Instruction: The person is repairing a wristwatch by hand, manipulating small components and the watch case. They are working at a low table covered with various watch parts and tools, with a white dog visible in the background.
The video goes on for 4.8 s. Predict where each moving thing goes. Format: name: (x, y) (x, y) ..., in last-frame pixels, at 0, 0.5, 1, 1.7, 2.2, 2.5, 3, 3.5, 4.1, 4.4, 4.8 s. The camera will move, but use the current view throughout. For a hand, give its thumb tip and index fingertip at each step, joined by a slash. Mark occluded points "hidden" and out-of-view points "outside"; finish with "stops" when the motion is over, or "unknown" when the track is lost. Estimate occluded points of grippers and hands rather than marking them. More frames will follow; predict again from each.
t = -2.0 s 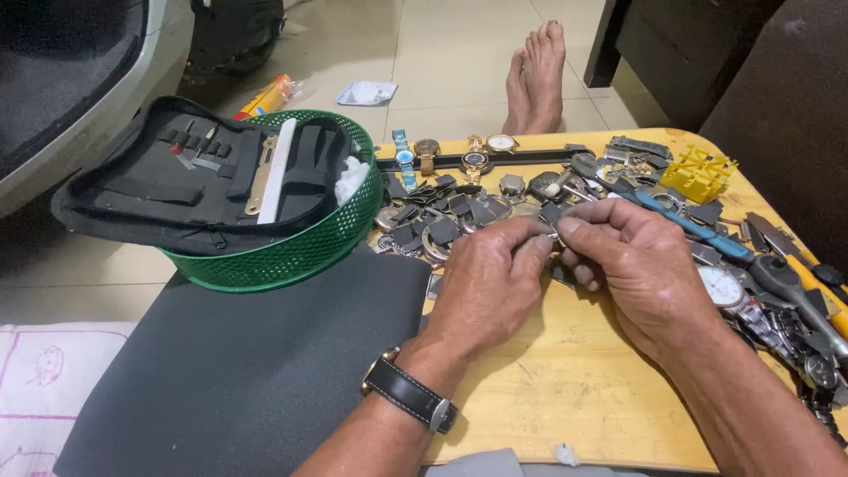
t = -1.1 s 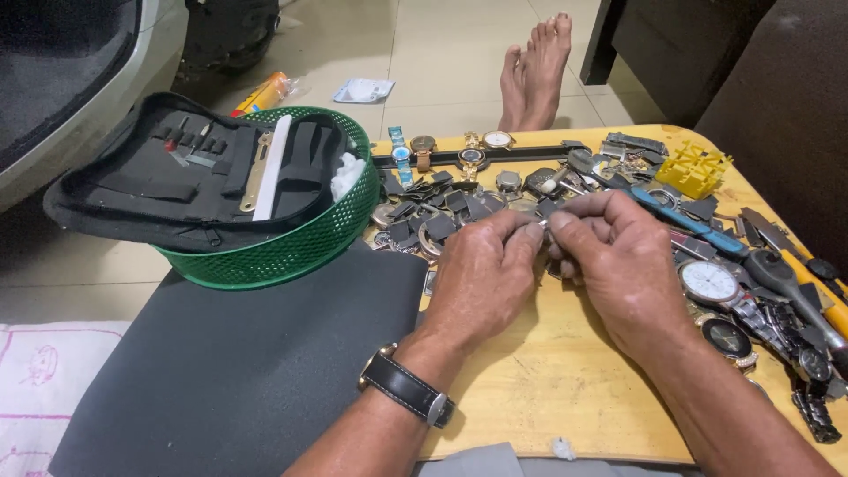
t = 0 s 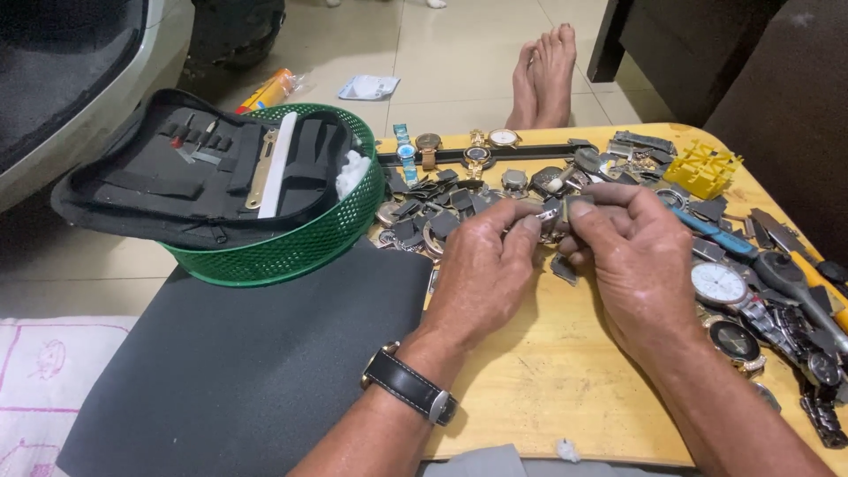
small silver metal watch case: (549, 215) (551, 220) (554, 223) (560, 231) (562, 230) (563, 231) (566, 233) (562, 229) (564, 229) (556, 233) (551, 228)
left hand: (531, 227)/(549, 225) (532, 230)/(550, 221) (537, 230)/(548, 240) (542, 237)/(552, 244) (545, 238)/(555, 248) (546, 237)/(557, 249) (551, 240)/(558, 250) (546, 236)/(552, 247) (551, 237)/(549, 259) (542, 237)/(548, 250) (532, 227)/(546, 244)
right hand: (577, 215)/(584, 191) (572, 220)/(568, 206) (573, 219)/(572, 206) (578, 218)/(585, 201) (575, 214)/(583, 198) (578, 214)/(584, 199) (579, 210)/(585, 196) (577, 216)/(579, 202) (577, 216)/(577, 198) (567, 214)/(564, 200) (571, 214)/(563, 211)

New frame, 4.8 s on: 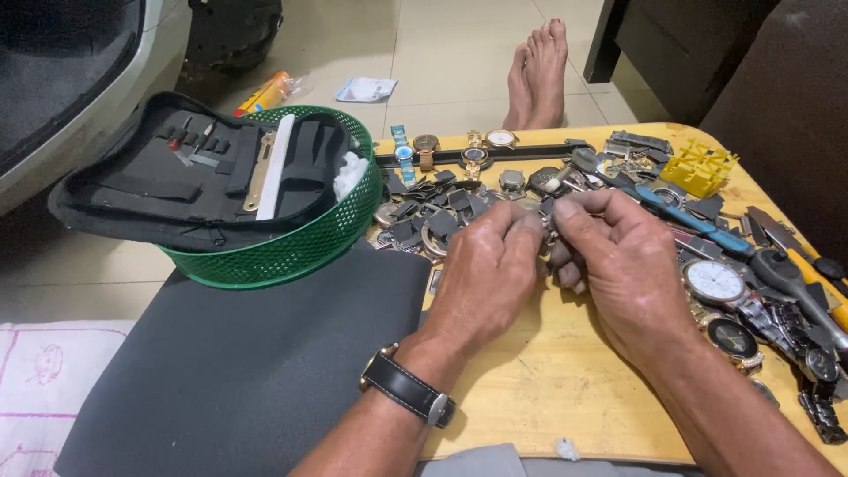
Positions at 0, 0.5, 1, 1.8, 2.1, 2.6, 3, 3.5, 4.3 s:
small silver metal watch case: (547, 225) (555, 223) (538, 205) (527, 202) (547, 219) (551, 222) (550, 224) (547, 223) (538, 216)
left hand: (528, 224)/(542, 241) (539, 233)/(555, 242) (524, 217)/(538, 215) (517, 216)/(530, 206) (531, 231)/(544, 238) (534, 234)/(548, 238) (534, 236)/(550, 230) (532, 232)/(548, 225) (520, 225)/(538, 226)
right hand: (566, 211)/(559, 208) (571, 210)/(569, 198) (586, 205)/(591, 194) (564, 249)/(561, 236) (567, 221)/(563, 211) (567, 225)/(565, 212) (575, 215)/(559, 200) (571, 209)/(552, 194) (558, 211)/(544, 186)

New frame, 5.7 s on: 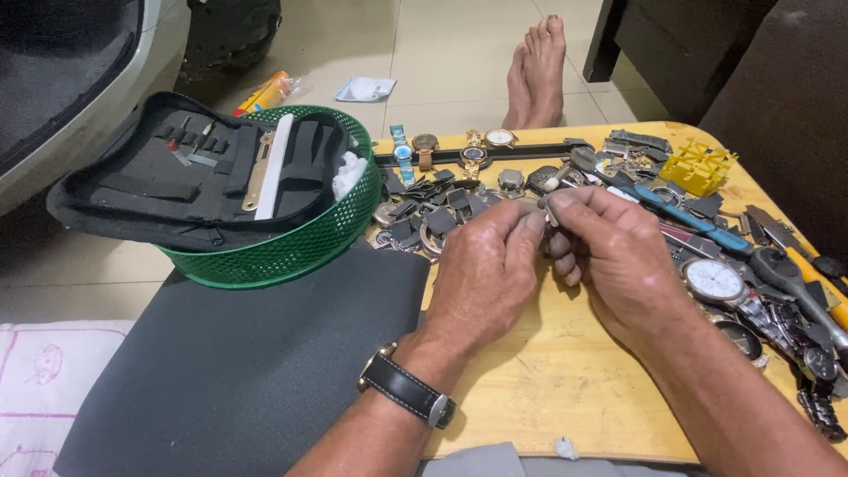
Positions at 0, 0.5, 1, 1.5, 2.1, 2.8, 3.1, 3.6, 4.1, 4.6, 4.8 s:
small silver metal watch case: (547, 216) (540, 214) (543, 218) (545, 218) (539, 219) (535, 212) (534, 215) (540, 215) (529, 211) stops
right hand: (561, 204)/(550, 210) (554, 209)/(537, 209) (553, 201)/(543, 212) (555, 195)/(547, 211) (551, 203)/(540, 211) (542, 200)/(538, 209) (541, 211)/(526, 220) (549, 194)/(544, 205) (537, 207)/(523, 216) (541, 197)/(536, 223) (538, 207)/(526, 217)

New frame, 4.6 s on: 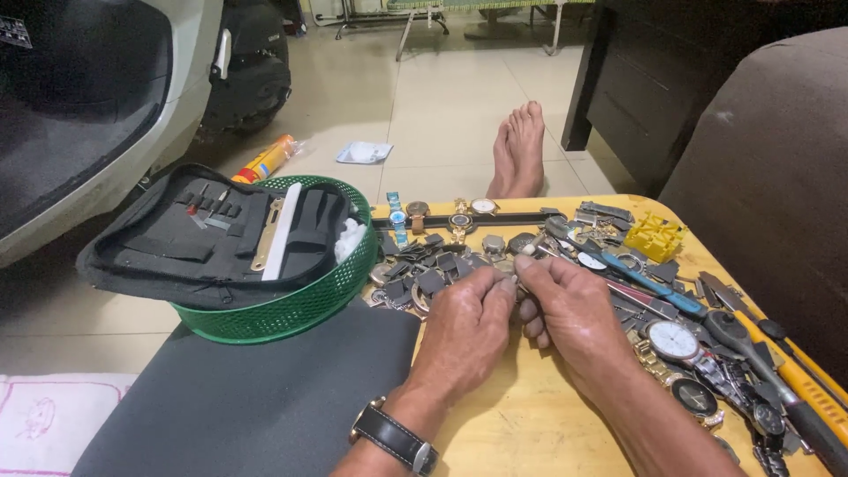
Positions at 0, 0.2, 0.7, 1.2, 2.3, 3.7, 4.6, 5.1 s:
right hand: (521, 264)/(517, 286) (518, 272)/(509, 280) (527, 271)/(523, 271) (529, 279)/(524, 258) (532, 277)/(538, 261) (530, 285)/(527, 272) (528, 282)/(513, 293) (536, 279)/(523, 289)

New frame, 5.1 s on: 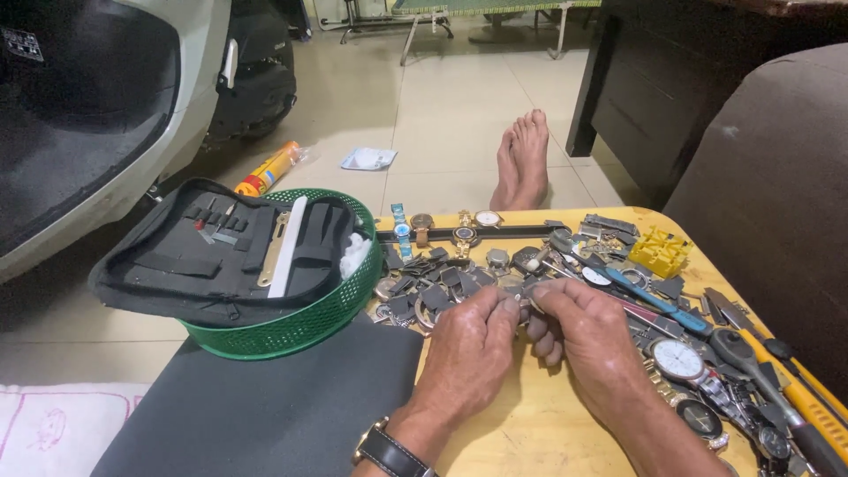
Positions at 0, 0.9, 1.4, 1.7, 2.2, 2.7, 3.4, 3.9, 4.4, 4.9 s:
small silver metal watch case: (522, 299) (513, 292) (520, 303) (517, 297) (516, 292) (506, 288) (430, 256) (424, 258) (466, 268) (529, 301)
left hand: (509, 307)/(512, 329) (504, 300)/(511, 312) (512, 312)/(518, 322) (505, 305)/(513, 312) (506, 305)/(510, 273) (499, 302)/(511, 268) (422, 271)/(423, 251) (418, 274)/(419, 255) (455, 277)/(460, 257) (518, 311)/(525, 305)
right hand: (542, 292)/(528, 302) (547, 298)/(551, 275) (530, 303)/(529, 297) (533, 295)/(533, 290) (542, 293)/(542, 279) (545, 303)/(539, 275) (493, 286)/(484, 269) (461, 286)/(453, 267) (492, 262)/(499, 250) (550, 296)/(549, 284)

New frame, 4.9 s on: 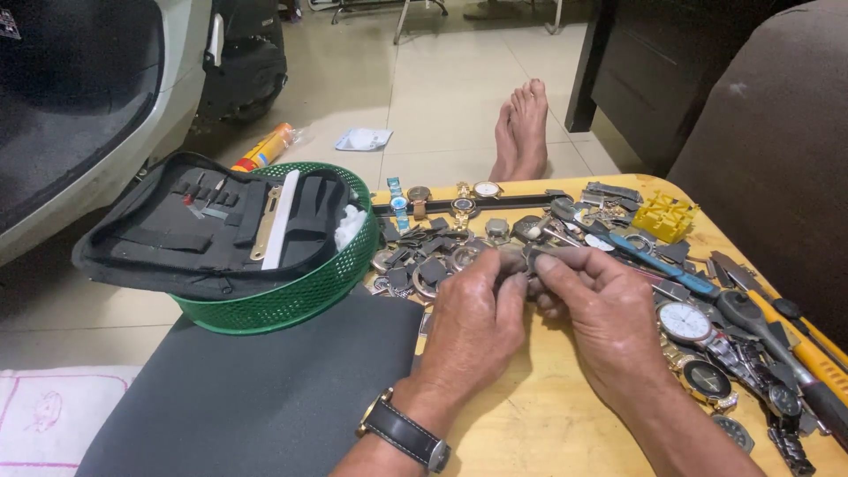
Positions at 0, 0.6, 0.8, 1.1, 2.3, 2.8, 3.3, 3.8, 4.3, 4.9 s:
left hand: (516, 281)/(524, 275) (520, 285)/(525, 286) (525, 288)/(527, 303) (529, 291)/(529, 305) (525, 291)/(539, 296) (517, 288)/(534, 292) (528, 291)/(536, 307) (528, 287)/(540, 297) (521, 286)/(532, 292) (512, 279)/(528, 288)
right hand: (549, 266)/(548, 255) (548, 272)/(547, 257) (545, 274)/(543, 260) (543, 273)/(548, 257) (544, 260)/(542, 249) (530, 257)/(545, 262) (536, 260)/(549, 262) (542, 247)/(555, 251) (551, 250)/(558, 243) (552, 251)/(556, 258)

